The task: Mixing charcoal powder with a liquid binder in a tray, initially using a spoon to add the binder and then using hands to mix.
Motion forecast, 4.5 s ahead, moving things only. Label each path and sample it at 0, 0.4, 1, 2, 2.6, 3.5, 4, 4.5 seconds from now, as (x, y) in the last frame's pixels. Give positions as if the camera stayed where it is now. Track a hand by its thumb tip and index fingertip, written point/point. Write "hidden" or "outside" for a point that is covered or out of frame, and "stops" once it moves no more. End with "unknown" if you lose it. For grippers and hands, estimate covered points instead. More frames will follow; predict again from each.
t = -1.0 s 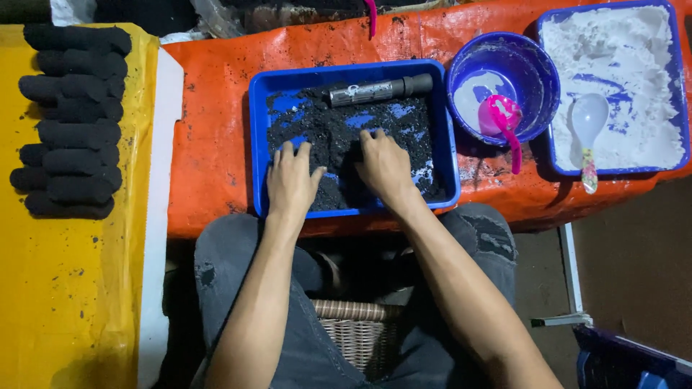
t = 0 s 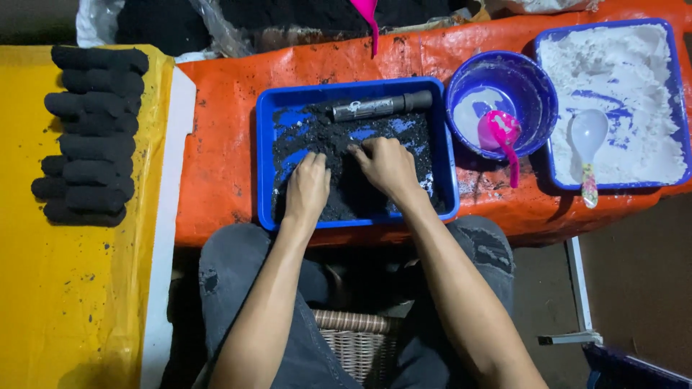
left hand: (328, 173)/(324, 159) (327, 181)/(324, 170) (331, 175)/(319, 164) (325, 216)/(307, 207) (333, 198)/(322, 191) (339, 180)/(340, 160) (340, 171)/(335, 147) (340, 177)/(340, 155)
right hand: (353, 151)/(364, 164) (362, 153)/(371, 146) (366, 166)/(379, 162) (363, 176)/(368, 161) (359, 172)/(363, 155) (345, 171)/(348, 154) (356, 152)/(362, 149) (364, 153)/(369, 142)

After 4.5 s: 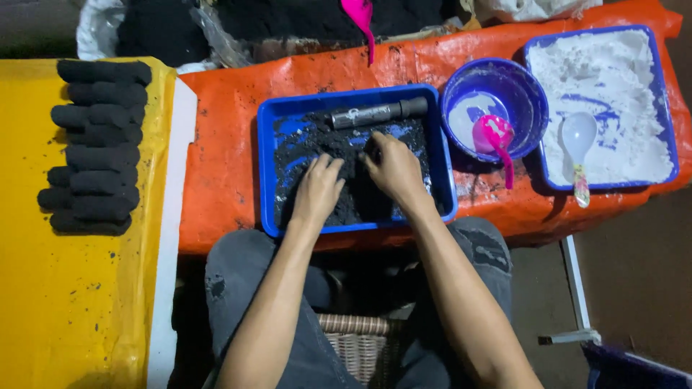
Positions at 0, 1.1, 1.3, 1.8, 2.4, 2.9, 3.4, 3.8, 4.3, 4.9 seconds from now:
black charcoal powder mixture: (348, 176) (350, 177) (347, 178) (336, 179) (341, 182) (348, 182) (352, 182) (355, 188) (350, 183) (339, 180)
left hand: (342, 183)/(342, 162) (335, 164)/(326, 148) (336, 167)/(316, 140) (316, 155)/(321, 151) (329, 139)/(329, 133) (339, 145)/(333, 134) (348, 145)/(343, 150) (330, 182)/(313, 160) (358, 172)/(340, 147) (345, 197)/(312, 174)
right hand: (365, 159)/(369, 149) (360, 153)/(362, 157) (384, 146)/(384, 145) (320, 198)/(320, 143) (352, 187)/(345, 161) (365, 167)/(366, 153) (370, 164)/(370, 148) (398, 181)/(406, 156) (335, 219)/(348, 149) (339, 188)/(324, 170)

